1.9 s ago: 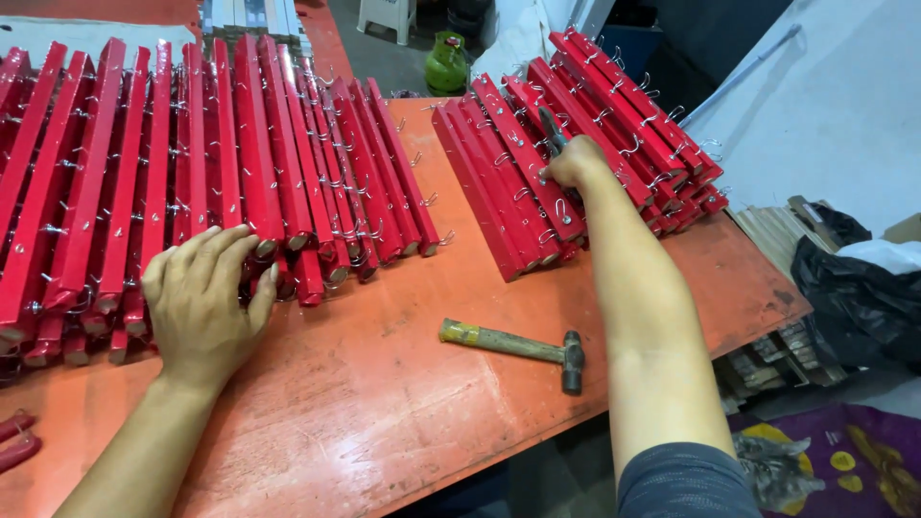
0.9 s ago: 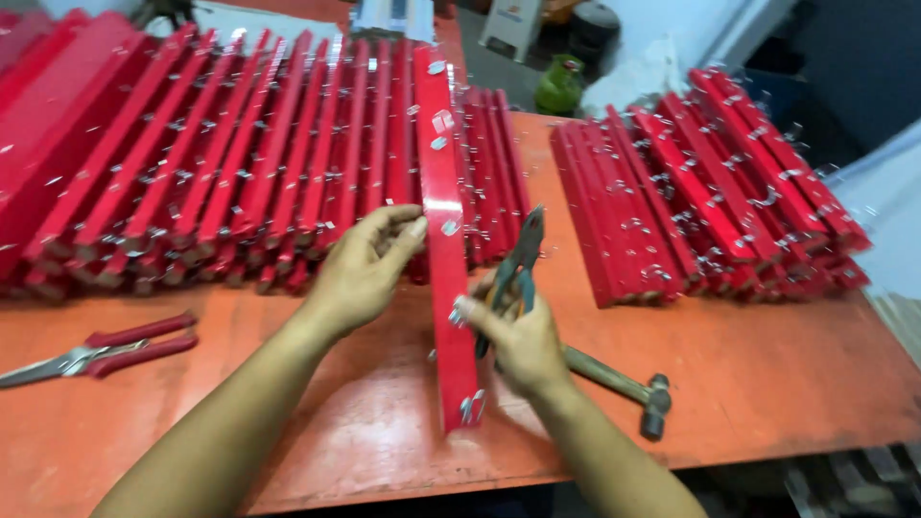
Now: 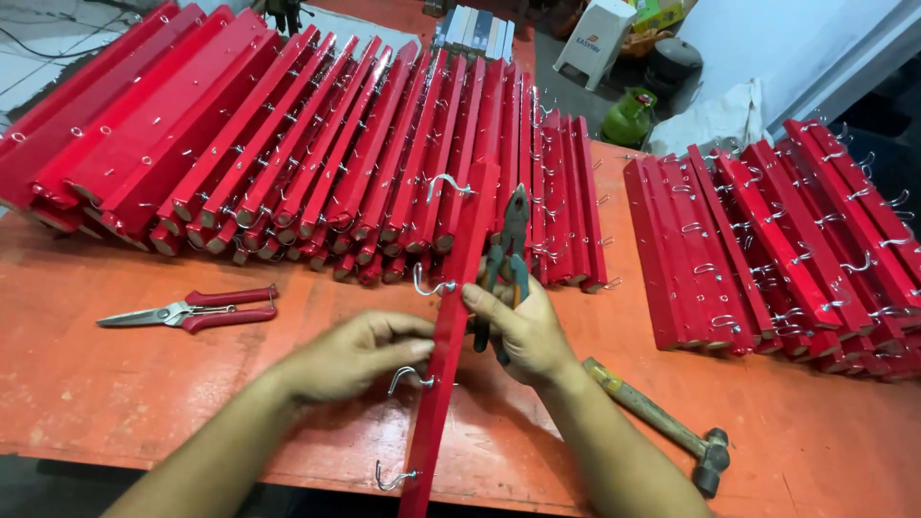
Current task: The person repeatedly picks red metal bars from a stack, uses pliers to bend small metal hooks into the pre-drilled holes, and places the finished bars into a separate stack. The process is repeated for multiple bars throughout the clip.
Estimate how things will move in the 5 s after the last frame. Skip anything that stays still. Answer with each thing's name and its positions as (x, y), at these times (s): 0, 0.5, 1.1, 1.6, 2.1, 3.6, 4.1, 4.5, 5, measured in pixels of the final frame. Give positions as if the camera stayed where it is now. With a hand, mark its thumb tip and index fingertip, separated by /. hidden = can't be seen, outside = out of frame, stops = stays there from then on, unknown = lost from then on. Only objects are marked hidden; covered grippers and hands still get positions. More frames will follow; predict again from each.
red bar with metal hooks: (450, 328) (440, 346) (437, 354) (433, 362) (429, 363) (368, 380) (376, 391) (378, 385) (379, 383)
pliers with dark teal handles: (505, 266) (490, 284) (478, 293) (476, 289) (471, 288) (494, 306) (480, 300) (490, 289) (419, 343)
left hand: (433, 353)/(455, 344) (413, 207)/(428, 204) (425, 228)/(420, 237) (423, 223)/(394, 242) (358, 160)/(421, 165) (395, 270)/(401, 223) (407, 296)/(407, 248) (413, 288)/(412, 240) (405, 269)/(409, 234)
right hand: (461, 287)/(466, 273) (444, 313)/(452, 293) (425, 337)/(440, 321) (433, 338)/(448, 318) (434, 339)/(428, 317) (486, 329)/(490, 350) (488, 318)/(489, 342) (482, 290)/(509, 325) (437, 300)/(413, 360)

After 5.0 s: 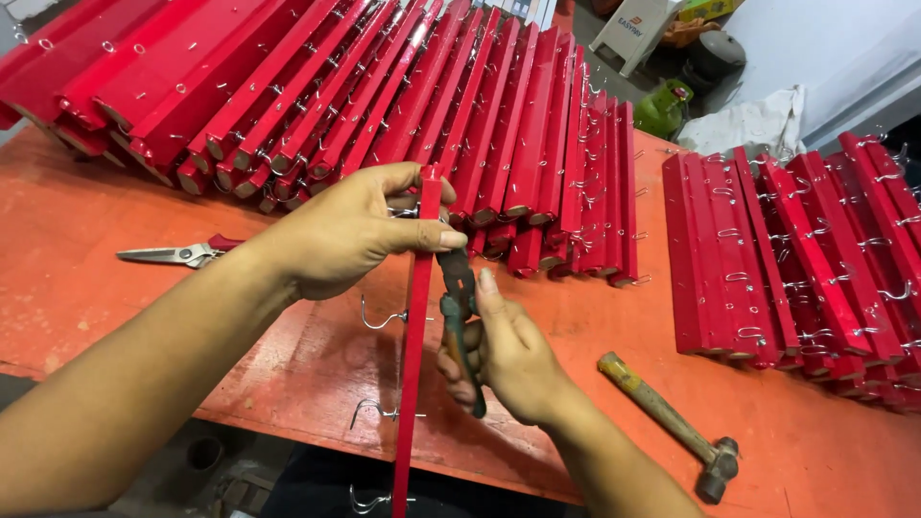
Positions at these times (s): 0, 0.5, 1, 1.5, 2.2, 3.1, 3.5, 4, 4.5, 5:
red bar with metal hooks: (413, 353) (435, 340) (467, 352) (473, 353) (428, 354) (426, 368) (413, 361) (457, 322) (553, 265) (544, 261)
pliers with dark teal handles: (458, 317) (475, 303) (515, 304) (522, 308) (547, 335) (522, 351) (464, 389) (491, 345) (590, 284) (581, 281)
left hand: (461, 239)/(461, 201) (474, 192)/(469, 152) (445, 259)/(448, 281) (471, 275)/(482, 263) (463, 360)/(464, 303) (459, 361)/(456, 316) (442, 343)/(438, 301) (511, 243)/(505, 229) (499, 290)/(507, 270) (488, 302)/(503, 232)
right hand: (482, 275)/(448, 333) (442, 339)/(447, 319) (463, 341)/(482, 326) (465, 345)/(487, 326) (554, 364)/(551, 372) (524, 369)/(557, 390) (479, 362)/(464, 431) (448, 402)/(458, 367) (525, 323)/(537, 289) (516, 314)/(533, 305)

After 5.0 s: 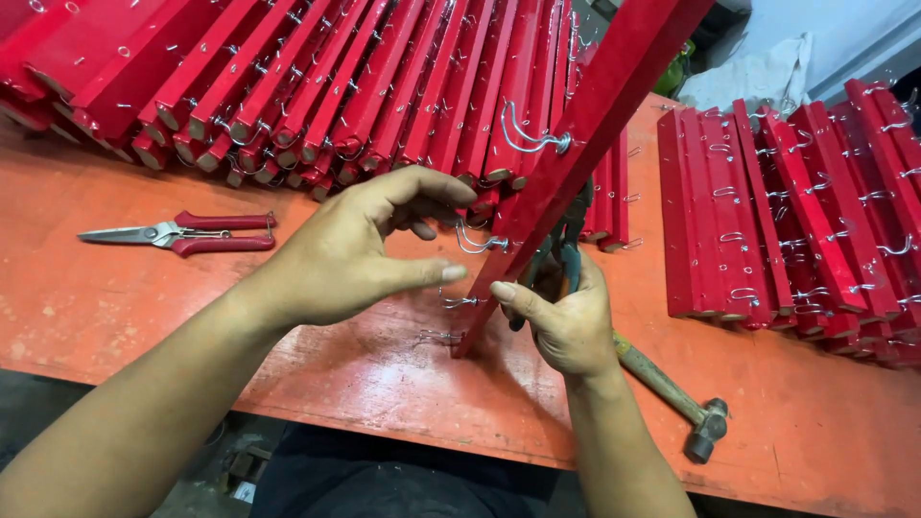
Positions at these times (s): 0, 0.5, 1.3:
red bar with metal hooks: (524, 227) (515, 243) (510, 251)
pliers with dark teal handles: (563, 248) (549, 254) (539, 264)
left hand: (460, 274)/(474, 197) (511, 305)/(527, 222) (504, 302)/(535, 262)
right hand: (495, 285)/(514, 275) (490, 297)/(510, 253) (474, 314)/(502, 257)

